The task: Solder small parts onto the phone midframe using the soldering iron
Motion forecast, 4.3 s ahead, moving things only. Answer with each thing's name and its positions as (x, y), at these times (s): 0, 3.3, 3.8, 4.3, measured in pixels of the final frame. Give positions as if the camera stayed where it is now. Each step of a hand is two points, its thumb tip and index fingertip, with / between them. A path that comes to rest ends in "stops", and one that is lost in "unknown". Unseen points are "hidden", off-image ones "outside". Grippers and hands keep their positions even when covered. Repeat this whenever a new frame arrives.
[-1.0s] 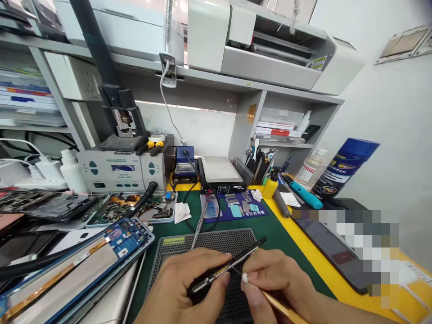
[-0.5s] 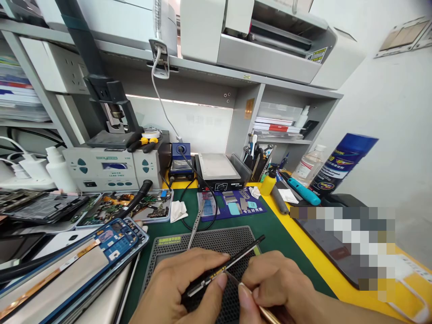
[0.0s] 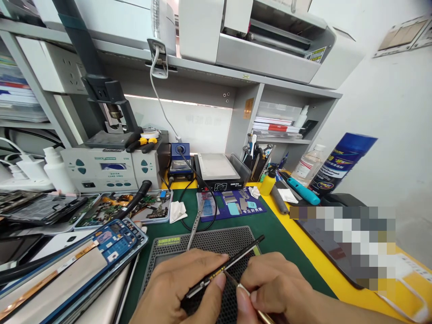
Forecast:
gold-handled precision knife: (262, 314) (278, 260) (278, 259) (275, 257)
right hand: (252, 284)/(264, 316) (240, 235)/(239, 264) stops

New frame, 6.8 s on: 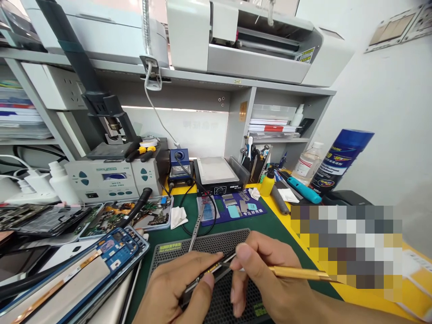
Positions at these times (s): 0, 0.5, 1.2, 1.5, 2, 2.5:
gold-handled precision knife: (280, 272) (281, 289) (286, 292) (263, 311) (257, 312) (258, 310)
left hand: (213, 271)/(236, 264) (214, 272)/(228, 297) (208, 275)/(232, 262) (206, 277)/(231, 264) (208, 273)/(230, 258) (207, 272)/(229, 257)
right hand: (236, 246)/(235, 273) (229, 263)/(234, 293) (236, 271)/(233, 276) (238, 289)/(233, 297) (236, 292)/(234, 301) (240, 290)/(236, 301)

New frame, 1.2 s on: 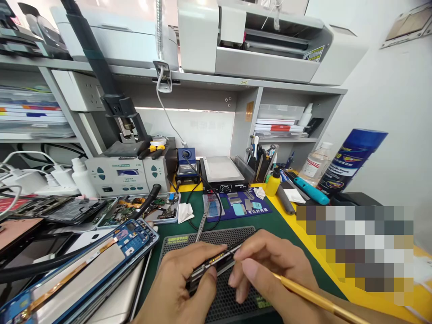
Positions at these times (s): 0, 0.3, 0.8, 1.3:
gold-handled precision knife: (287, 283) (264, 299) (259, 300) (260, 298)
right hand: (239, 261)/(237, 266) (241, 279)/(236, 285) (239, 282)/(238, 288) (243, 280)/(239, 288)

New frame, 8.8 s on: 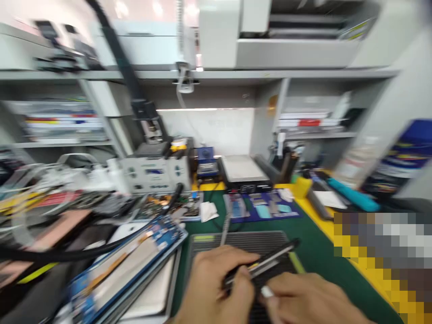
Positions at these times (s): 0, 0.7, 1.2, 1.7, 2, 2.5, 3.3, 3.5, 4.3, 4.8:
gold-handled precision knife: hidden hidden outside (305, 322) stops

